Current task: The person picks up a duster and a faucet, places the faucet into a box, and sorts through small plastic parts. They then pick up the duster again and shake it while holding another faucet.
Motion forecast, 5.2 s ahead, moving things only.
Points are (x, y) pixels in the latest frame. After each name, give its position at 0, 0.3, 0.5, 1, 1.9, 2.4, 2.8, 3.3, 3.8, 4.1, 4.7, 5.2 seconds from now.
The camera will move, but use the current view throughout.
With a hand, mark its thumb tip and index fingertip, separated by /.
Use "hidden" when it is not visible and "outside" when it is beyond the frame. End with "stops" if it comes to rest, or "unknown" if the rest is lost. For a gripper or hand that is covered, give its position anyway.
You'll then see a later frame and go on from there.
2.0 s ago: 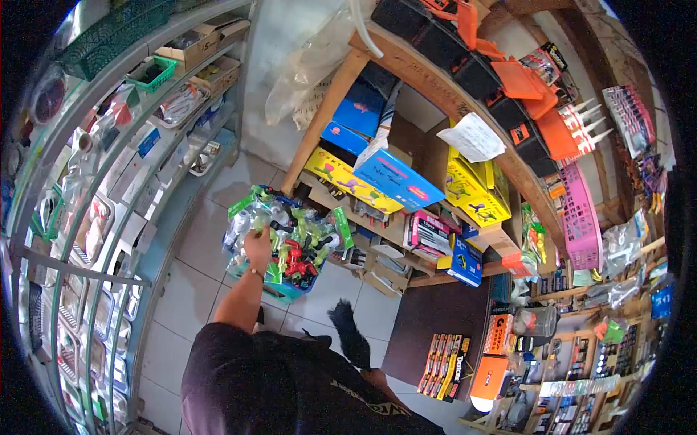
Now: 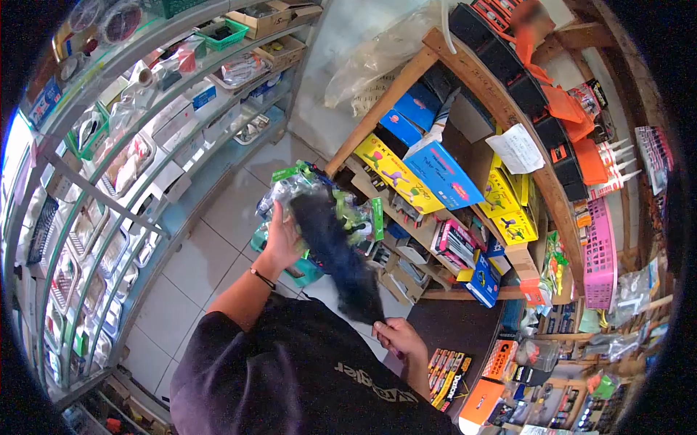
black feather duster: (338, 259) (352, 283) (385, 286) (481, 339) (508, 371) (511, 368) (509, 380) (520, 378) (525, 374) (522, 377) (517, 381) (524, 374)
translucent green plastic faucet: hidden hidden (316, 238) hidden hidden (443, 332) (452, 331) (463, 331) (469, 330) (464, 328) (457, 334) (467, 329)
left hand: (276, 200)/(314, 202) (287, 214)/(328, 213) (303, 231)/(346, 226) (383, 284)/(418, 278) (436, 312)/(457, 307) (451, 317)/(457, 315) (459, 321)/(462, 314) (463, 323)/(468, 320) (470, 323)/(476, 319) (462, 321)/(472, 319) (462, 321)/(469, 318) (468, 318)/(477, 316)
right hand: (380, 320)/(378, 333) (394, 328)/(391, 340) (408, 334)/(405, 345) (444, 356)/(440, 364) (459, 371)/(455, 378) (462, 380)/(457, 386) (461, 390)/(456, 396) (466, 387)/(460, 394) (465, 387)/(459, 393) (461, 388)/(455, 394) (460, 391)/(455, 397) (466, 387)/(460, 393)

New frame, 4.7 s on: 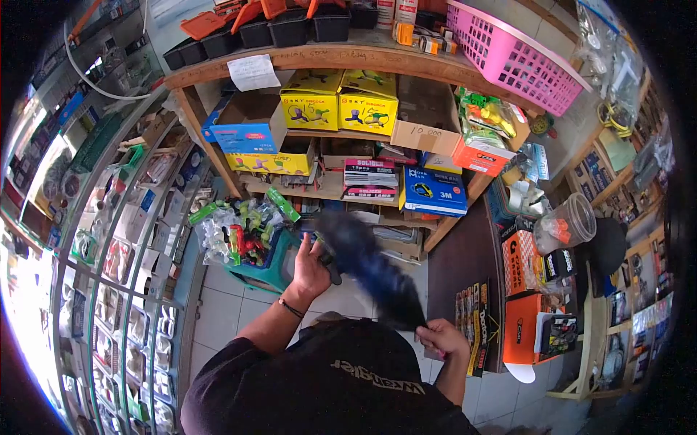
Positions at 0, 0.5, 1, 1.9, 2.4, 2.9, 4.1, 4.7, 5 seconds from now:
black feather duster: (370, 269) (376, 259) (385, 231) (382, 177) (358, 168) stops
translucent green plastic faucet: (325, 252) (329, 241) (339, 217) (333, 225) (377, 198) (429, 156) (419, 117) (408, 119) (405, 119)
open brown cardboard box: (426, 119) (426, 119) (426, 119) (426, 119) (426, 119) (429, 124) (428, 144) (422, 144) (422, 144)
left hand: (306, 233)/(335, 229) (309, 227)/(337, 221) (325, 203)/(349, 199) (321, 211)/(334, 209) (370, 188)/(374, 186) (420, 136)/(421, 134) (420, 179)/(418, 166) (406, 201)/(419, 179) (386, 211)/(397, 196)
right hand: (418, 328)/(418, 340) (423, 320)/(422, 332) (433, 282)/(432, 295) (416, 183)/(421, 185) (400, 189)/(391, 184) (442, 164)/(441, 156) (421, 117)/(426, 119) (404, 123)/(407, 121) (403, 123)/(412, 122)

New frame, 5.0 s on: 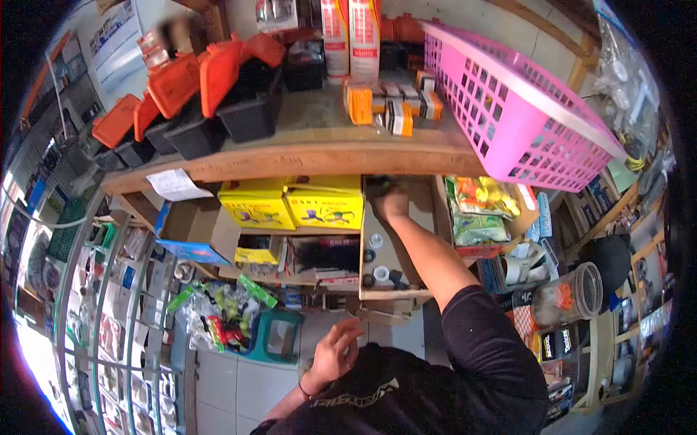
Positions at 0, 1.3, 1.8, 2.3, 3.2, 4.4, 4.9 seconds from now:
red plastic faucet with black handle: (213, 325) (213, 325) (213, 325) (213, 325) (214, 328) (253, 321) (290, 331)
left hand: (352, 345)/(362, 332) (257, 350)/(260, 345) (285, 343)/(289, 338) (284, 347)/(287, 341) (216, 338)/(215, 337) (248, 333)/(244, 322) (292, 344)/(293, 329)
right hand: (378, 195)/(389, 191) (431, 175)/(445, 173) (403, 196)/(409, 200) (399, 198)/(401, 202) (240, 329)/(241, 328) (304, 291)/(304, 286) (394, 260)/(394, 243)

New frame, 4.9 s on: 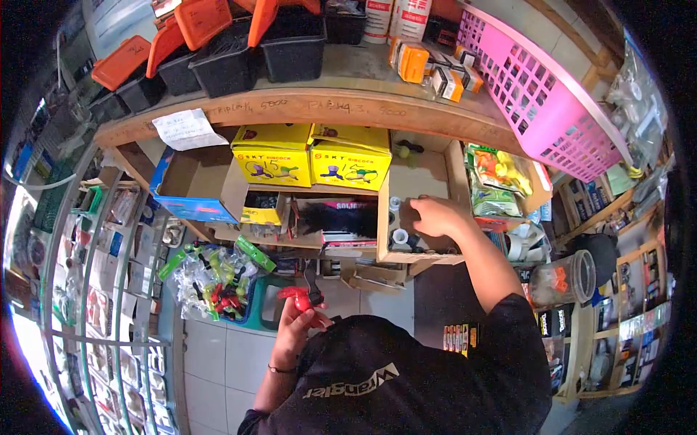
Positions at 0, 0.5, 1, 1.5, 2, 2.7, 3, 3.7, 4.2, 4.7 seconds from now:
black feather duster: (338, 220) (338, 220) (336, 221) (280, 284) (251, 328) (228, 308) (199, 331) (178, 358) (186, 343) (181, 342)
red plastic faucet with black handle: (302, 297) (276, 303) (256, 328) (232, 321) hidden hidden hidden (137, 351) (146, 332) (149, 322)
left hand: (311, 311)/(309, 294) (277, 306)/(280, 291) (253, 330)/(257, 318) (241, 322)/(238, 311) (209, 318)/(217, 310) (170, 319)/(176, 297) (141, 339)/(146, 310) (131, 368)/(125, 345) (138, 349)/(133, 329) (143, 339)/(137, 322)
right hand: (417, 224)/(416, 207) (334, 297)/(331, 290) (336, 232)/(343, 216) (281, 289)/(281, 280) (298, 331)/(293, 307) (302, 323)/(316, 328) (263, 345)/(275, 343) (223, 347)/(233, 347) (236, 340)/(248, 340) (235, 347)/(248, 350)

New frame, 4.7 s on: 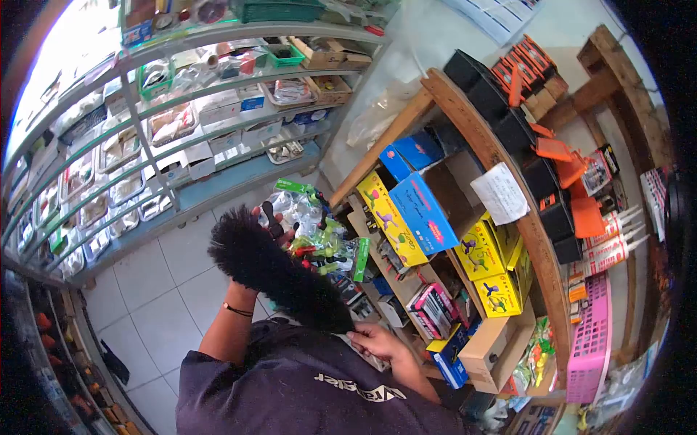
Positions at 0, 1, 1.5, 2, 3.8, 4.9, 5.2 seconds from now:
black feather duster: (281, 274) (344, 306) (403, 373) (422, 412) (399, 391) (449, 310) (450, 306)
red plastic faucet with black handle: (272, 225) hidden hidden (419, 360) (334, 373) (377, 353) (422, 360)
left hand: (247, 230)/(258, 209) (307, 271)/(340, 258) (339, 347)/(367, 332) (416, 376)/(416, 348) (302, 365)/(341, 346) (358, 332)/(386, 330) (413, 344)/(429, 344)
right hand: (348, 334)/(356, 345) (374, 361)/(378, 370) (396, 395)/(398, 401) (412, 421)/(413, 429) (397, 409)/(398, 416) (445, 350)/(447, 348) (443, 348)/(445, 346)

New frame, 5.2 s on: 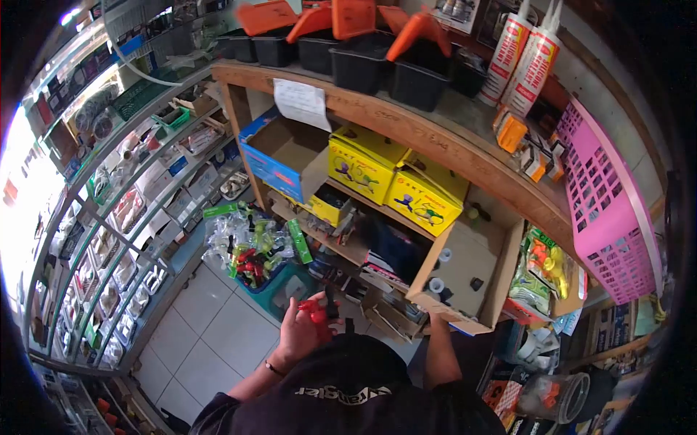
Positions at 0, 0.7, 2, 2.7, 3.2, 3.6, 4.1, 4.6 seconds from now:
red plastic faucet with black handle: (319, 313) (377, 275) (484, 231) hidden hidden hidden hidden (496, 230)
open brown cardboard box: (466, 266) (466, 266) (475, 266) (475, 263) stops
left hand: (291, 296)/(325, 294) (365, 261)/(381, 267) (458, 279)/(459, 272) stops
right hand: (430, 294)/(432, 291) (412, 349)/(408, 335) (493, 243)/(495, 218) (496, 222)/(498, 210) (500, 209)/(508, 206) (499, 209)/(503, 211) (497, 211)/(508, 208) (497, 257)/(493, 252)

